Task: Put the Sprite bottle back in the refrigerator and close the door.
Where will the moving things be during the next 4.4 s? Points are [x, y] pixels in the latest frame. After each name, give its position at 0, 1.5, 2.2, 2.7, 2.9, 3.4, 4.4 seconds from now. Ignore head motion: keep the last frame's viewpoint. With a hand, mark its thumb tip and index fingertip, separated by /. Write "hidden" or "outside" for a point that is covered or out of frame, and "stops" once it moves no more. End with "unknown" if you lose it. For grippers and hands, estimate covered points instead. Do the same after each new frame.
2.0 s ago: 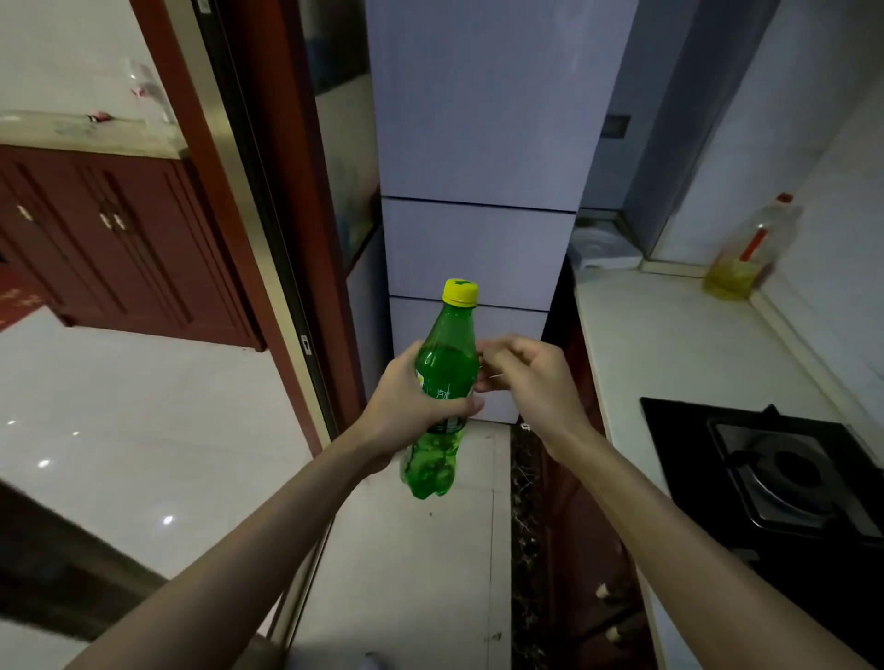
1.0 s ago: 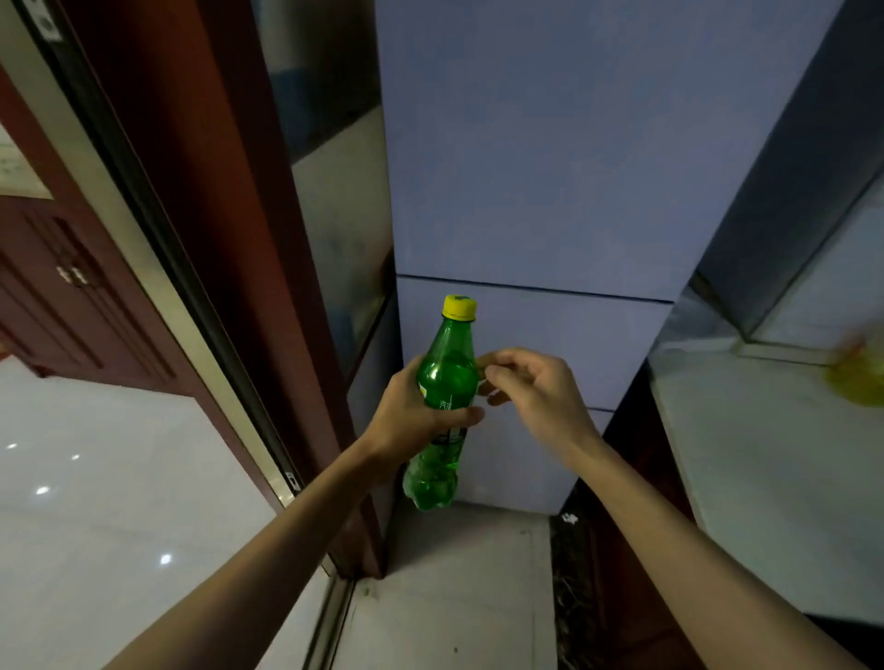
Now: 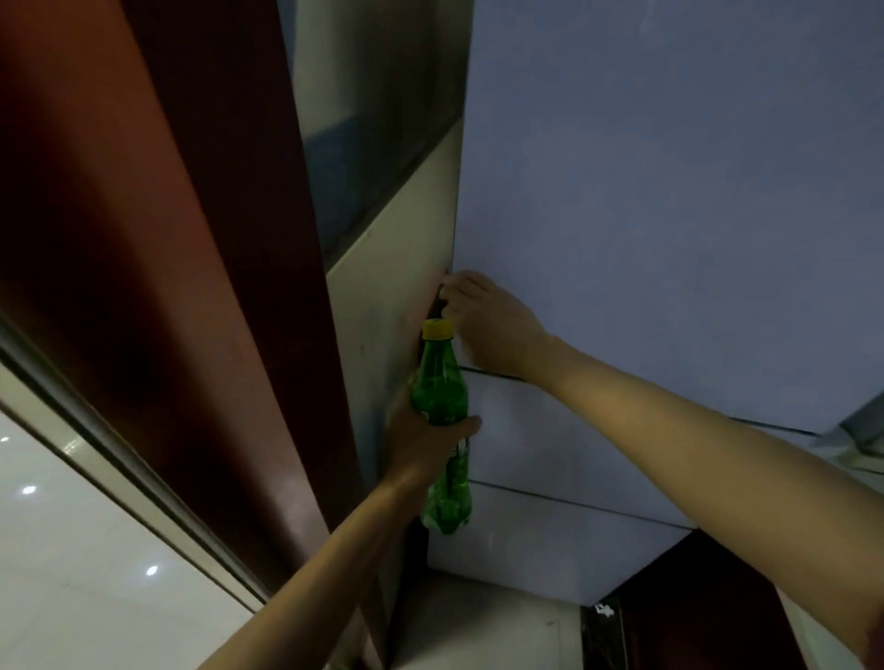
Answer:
green Sprite bottle with yellow cap: [443, 420] [435, 625] outside [719, 630] [796, 564] outside outside
pale blue upper refrigerator door: [677, 193] [804, 304] outside outside outside outside outside
left hand: [481, 417]/[445, 385] [494, 644]/[438, 580] outside/[627, 647] outside/[748, 595] outside/[828, 519] outside outside
right hand: [465, 335]/[466, 322] [556, 640]/[569, 643] outside outside/[839, 654] outside/[859, 635] outside [878, 540]/[861, 544]

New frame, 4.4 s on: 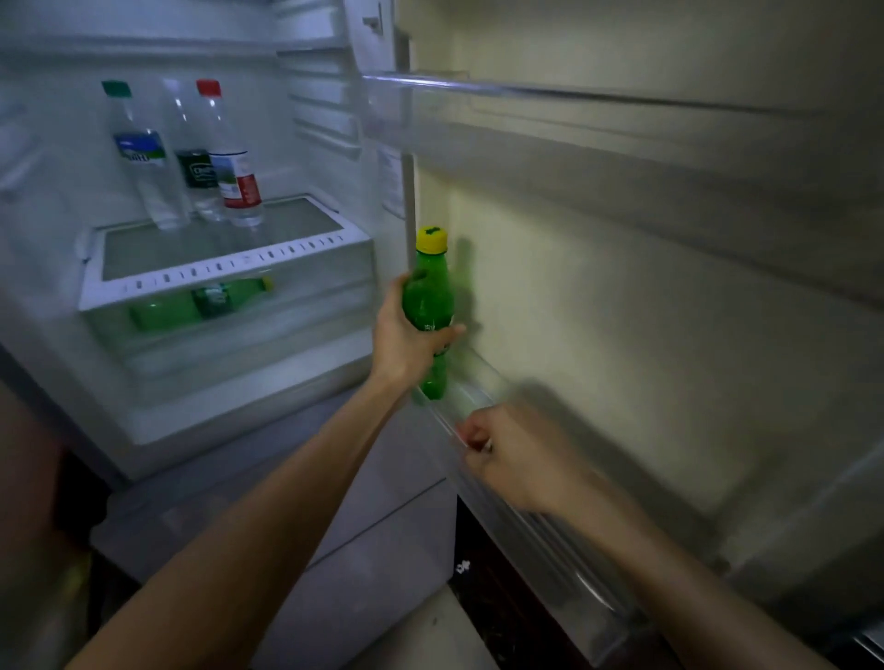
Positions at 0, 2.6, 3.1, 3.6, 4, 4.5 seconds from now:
pale blue upper refrigerator door: [649, 276] hidden outside [21, 234] [153, 214] [231, 210]

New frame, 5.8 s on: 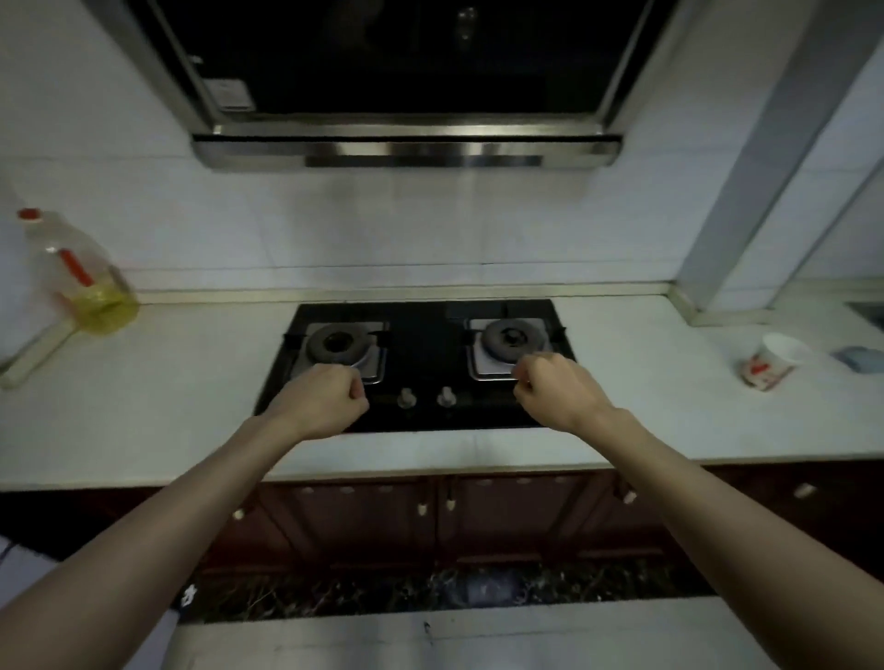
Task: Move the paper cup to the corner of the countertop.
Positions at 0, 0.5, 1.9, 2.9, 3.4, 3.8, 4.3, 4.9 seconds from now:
red and white paper cup: [772, 362] [772, 362] [772, 362] [770, 361] [722, 319] [663, 285] [655, 290] [656, 294]
left hand: [363, 394]/[360, 402] [589, 364]/[580, 371] [821, 351]/[804, 349] [777, 358]/[760, 353] [736, 316]/[719, 313] [676, 282]/[660, 279] [668, 290]/[649, 282] [745, 283]/[741, 282]
right hand: [524, 380]/[528, 384] [754, 418]/[750, 420] outside [791, 369]/[773, 327] [746, 324]/[723, 289] [677, 294]/[667, 262] [662, 296]/[659, 266] [785, 279]/[775, 276]

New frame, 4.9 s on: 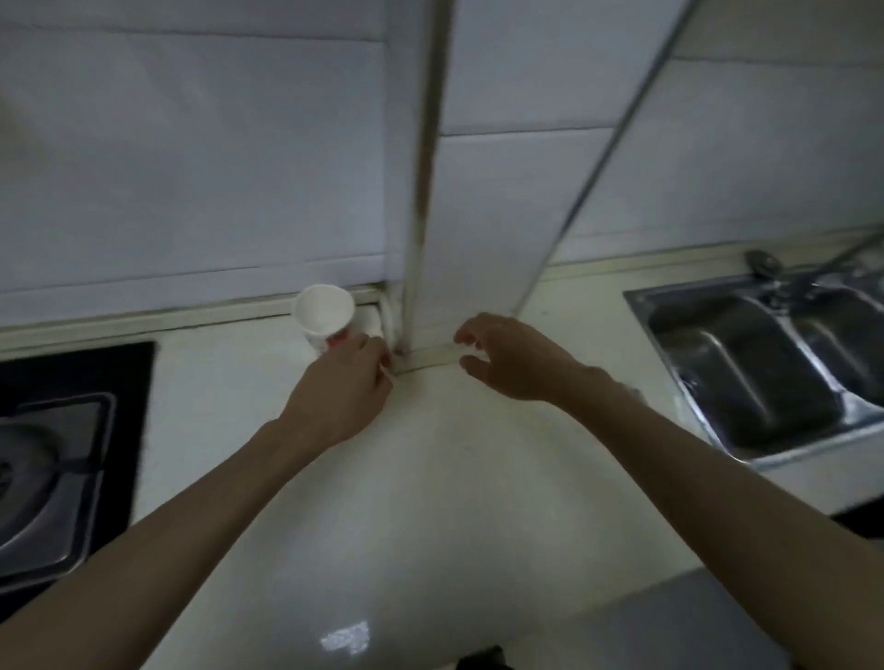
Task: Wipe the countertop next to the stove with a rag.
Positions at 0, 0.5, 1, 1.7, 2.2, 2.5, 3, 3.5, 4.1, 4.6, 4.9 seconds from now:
blue-grey rag: [617, 405] [617, 405] [608, 405] [672, 514] [683, 519] [670, 431] [618, 315] [617, 303] [699, 455] [686, 530] [644, 473]
left hand: [383, 372]/[386, 360] [604, 464]/[599, 447] [621, 448]/[610, 411] [636, 627]/[617, 575] [659, 601]/[643, 553] [664, 567]/[641, 533] [657, 514]/[639, 496] [661, 513]/[639, 486] [684, 576]/[662, 543] [677, 617]/[657, 595] [660, 579]/[643, 546]
right hand: [460, 355]/[459, 336] [651, 448]/[640, 422] [612, 439]/[598, 401] [672, 571]/[664, 511] [663, 561]/[668, 508] [660, 463]/[663, 424] [610, 341]/[609, 310] [606, 330]/[604, 298] [691, 497]/[686, 447] [674, 595]/[666, 521] [636, 519]/[629, 467]

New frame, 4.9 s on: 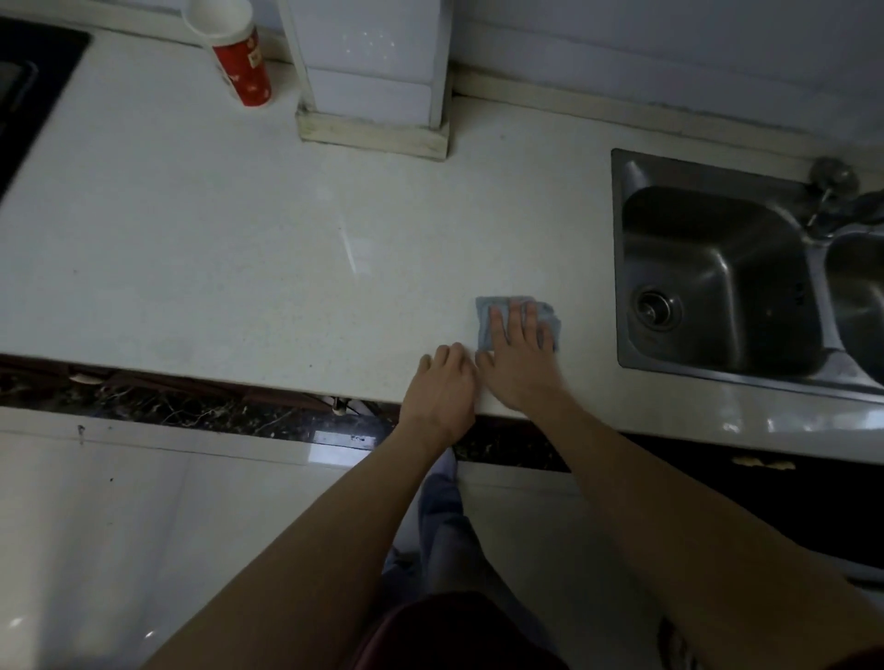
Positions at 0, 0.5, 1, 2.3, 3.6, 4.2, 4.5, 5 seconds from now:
blue-grey rag: [517, 321] [527, 182] [513, 119] [442, 254] [400, 245] [417, 170] [405, 188] [326, 306]
left hand: [459, 395]/[464, 369] [488, 286]/[485, 274] [490, 286]/[483, 261] [405, 392]/[409, 364] [313, 371]/[323, 361] [319, 369]/[332, 357] [311, 377]/[328, 348] [274, 397]/[289, 377]
right hand: [479, 351]/[499, 305] [493, 208]/[512, 169] [478, 141]/[495, 106] [428, 300]/[422, 239] [375, 284]/[383, 229] [378, 196]/[404, 155] [369, 216]/[392, 174] [290, 349]/[310, 288]

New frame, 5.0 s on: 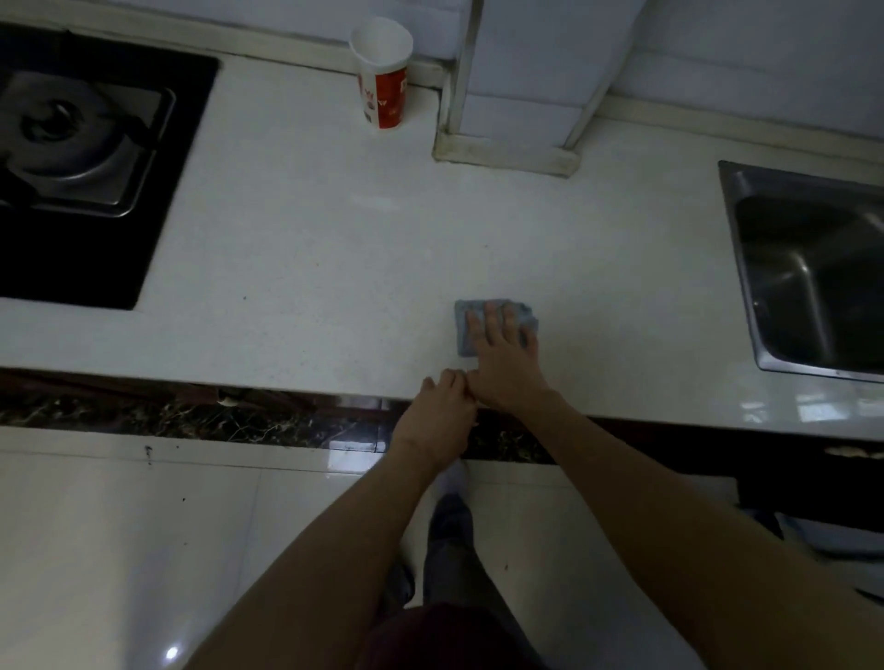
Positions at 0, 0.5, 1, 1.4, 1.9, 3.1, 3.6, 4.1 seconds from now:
blue-grey rag: [495, 323] [481, 321] [486, 196] [484, 178] [431, 284] [447, 193] [446, 173] [377, 290]
left hand: [461, 415]/[464, 394] [449, 407]/[451, 387] [433, 387]/[443, 378] [437, 369]/[448, 360] [404, 404]/[416, 381] [347, 330]/[361, 317] [349, 330]/[363, 317] [304, 381]/[318, 353]
right hand: [461, 366]/[475, 307] [451, 360]/[463, 304] [460, 231]/[468, 182] [458, 213]/[465, 164] [414, 331]/[412, 270] [423, 229]/[435, 178] [418, 213]/[432, 159] [347, 335]/[364, 271]

